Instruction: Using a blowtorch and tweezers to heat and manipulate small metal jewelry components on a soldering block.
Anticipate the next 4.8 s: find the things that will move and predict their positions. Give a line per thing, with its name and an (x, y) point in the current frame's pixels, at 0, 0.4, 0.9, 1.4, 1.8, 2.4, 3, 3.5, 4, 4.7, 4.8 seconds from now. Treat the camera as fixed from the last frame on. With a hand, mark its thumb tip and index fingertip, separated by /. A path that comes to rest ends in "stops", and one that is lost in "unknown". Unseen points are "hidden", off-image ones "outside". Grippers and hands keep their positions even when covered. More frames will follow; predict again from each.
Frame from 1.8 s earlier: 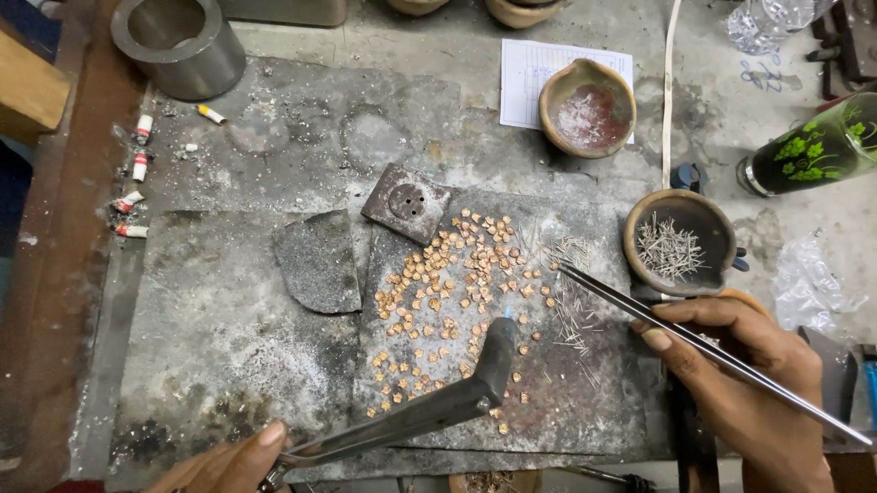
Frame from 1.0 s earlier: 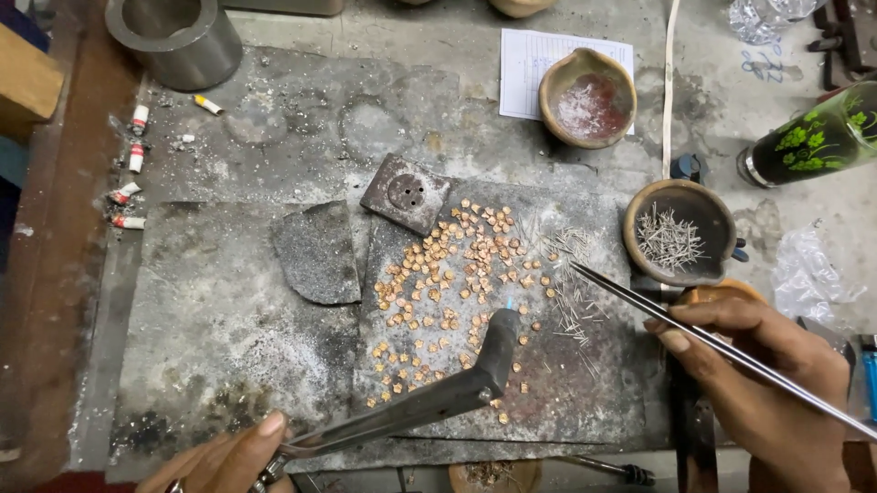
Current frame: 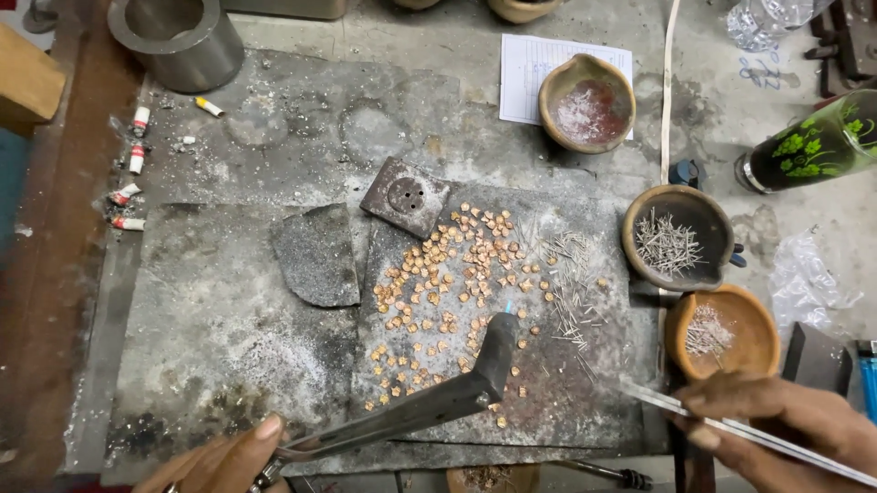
metal blowtorch: (403, 415) (394, 415) (396, 418) (397, 420) (398, 416) (396, 414) (399, 411) (399, 413) (393, 390) (396, 404) (397, 406)
long steel tweezers: (747, 433) (731, 377) (724, 365) (713, 367) (724, 371) (726, 368) (726, 359) (730, 371) (718, 486) outside outside
right hand: (686, 432)/(690, 409) (687, 373)/(696, 349) (676, 346)/(687, 327) (663, 350)/(674, 325) (679, 353)/(689, 340) (675, 349)/(693, 326) (671, 339)/(684, 321) (692, 366)/(701, 347) outside/(710, 468) outside/(656, 481) (656, 492)/(666, 474)

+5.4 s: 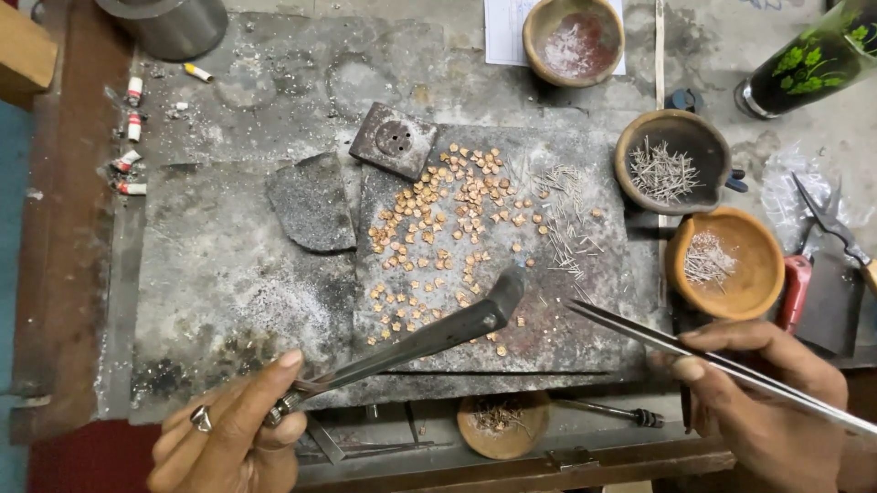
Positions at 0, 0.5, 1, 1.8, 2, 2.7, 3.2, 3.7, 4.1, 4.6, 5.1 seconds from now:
metal blowtorch: (408, 348) (429, 363) (462, 368) (480, 363) (481, 362) (479, 361) (407, 343) (377, 386) (371, 400) (377, 403) (381, 399)
long steel tweezers: (719, 364) (695, 378) (703, 391) (689, 383) (688, 382) (685, 380) (670, 391) (630, 405) (604, 399) stops
left hand: (293, 404)/(284, 362) (315, 394)/(306, 360) (348, 405)/(348, 365) (373, 401)/(374, 359) (375, 400)/(375, 359) (370, 400)/(374, 356) (293, 412)/(282, 364) (238, 419)/(249, 391) (246, 435)/(251, 401) (257, 437)/(262, 399) (265, 428)/(269, 392)
right hand: (682, 362)/(693, 348) (651, 372)/(657, 353) (671, 379)/(682, 371) (659, 374)/(668, 365) (660, 372)/(669, 366) (658, 369)/(668, 366) (660, 399)/(667, 386) (616, 414)/(619, 395) (590, 404)/(597, 391) (584, 403)/(590, 390) (586, 402)/(588, 388)

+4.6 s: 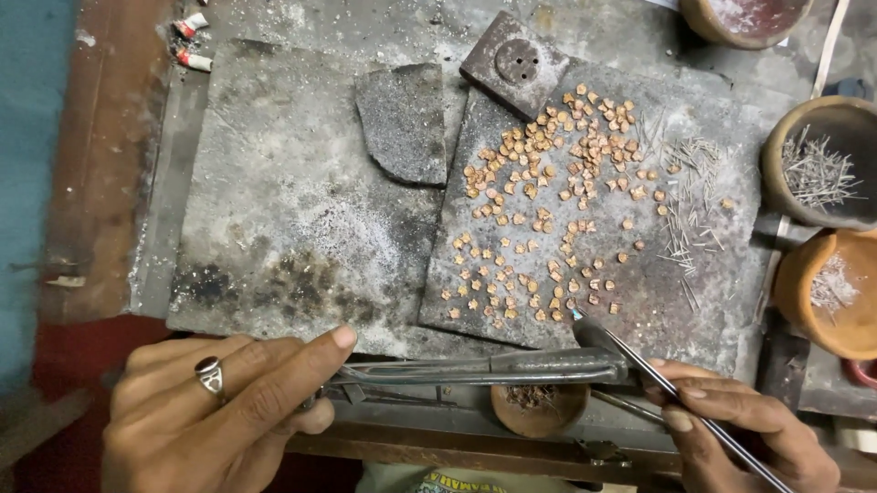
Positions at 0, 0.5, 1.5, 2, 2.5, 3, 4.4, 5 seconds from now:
metal blowtorch: (480, 370) (483, 365) (483, 367) (481, 370) (483, 369) (461, 354) (475, 362) (479, 375)
left hand: (335, 379)/(346, 337) (343, 370)/(355, 330) (342, 376)/(353, 333) (335, 374)/(346, 336) (339, 367)/(353, 335) (254, 338)/(316, 313) (329, 360)/(344, 331) (325, 364)/(346, 338)

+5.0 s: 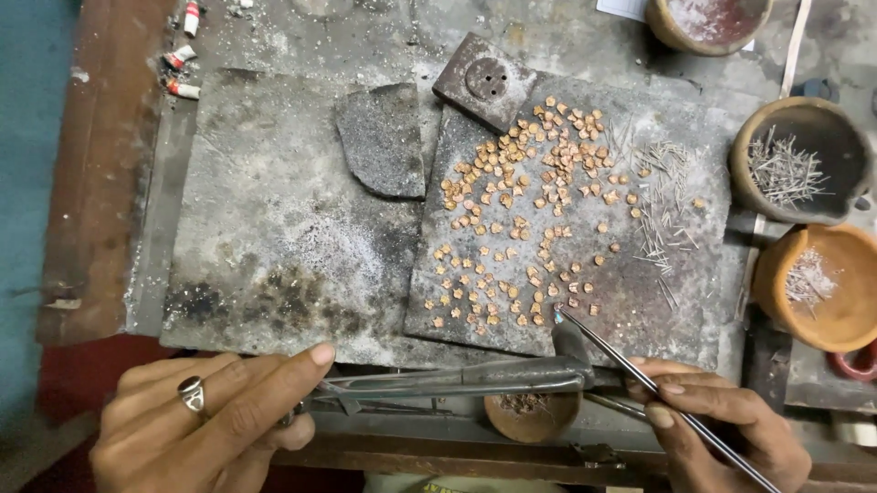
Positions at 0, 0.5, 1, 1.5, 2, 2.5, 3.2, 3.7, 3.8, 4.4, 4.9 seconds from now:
metal blowtorch: (452, 379) (458, 374) (461, 368) (450, 369) (452, 371) (442, 368) (458, 375) (462, 376) (464, 375) (454, 370) (420, 357)
left hand: (306, 374)/(325, 348) (326, 383)/(334, 347) (327, 372)/(340, 343) (269, 348)/(321, 336) (277, 352)/(322, 340) (256, 348)/(308, 336) (316, 363)/(332, 345) (329, 369)/(336, 345) (328, 366)/(339, 344) (294, 351)/(327, 338) (254, 434)/(267, 318)

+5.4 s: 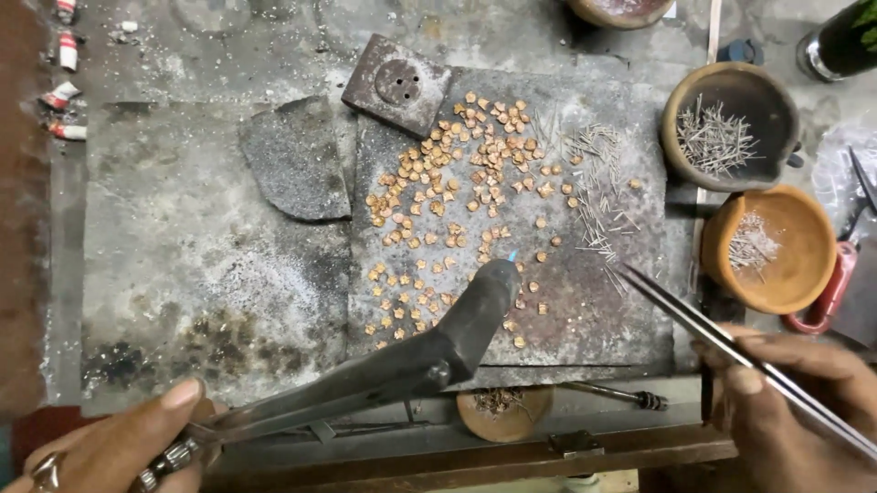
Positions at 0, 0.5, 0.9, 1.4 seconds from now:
metal blowtorch: (356, 383) (410, 384) (427, 371) (477, 389)
long steel tweezers: (751, 364) (763, 263) (746, 208) (735, 375)
left hand: outside/(188, 376) (250, 453)/(250, 359) (278, 446)/(270, 362) (331, 407)/(336, 375)
right hand: (735, 367)/(754, 350) (812, 246)/(807, 249) (783, 171)/(812, 192) (721, 376)/(750, 371)

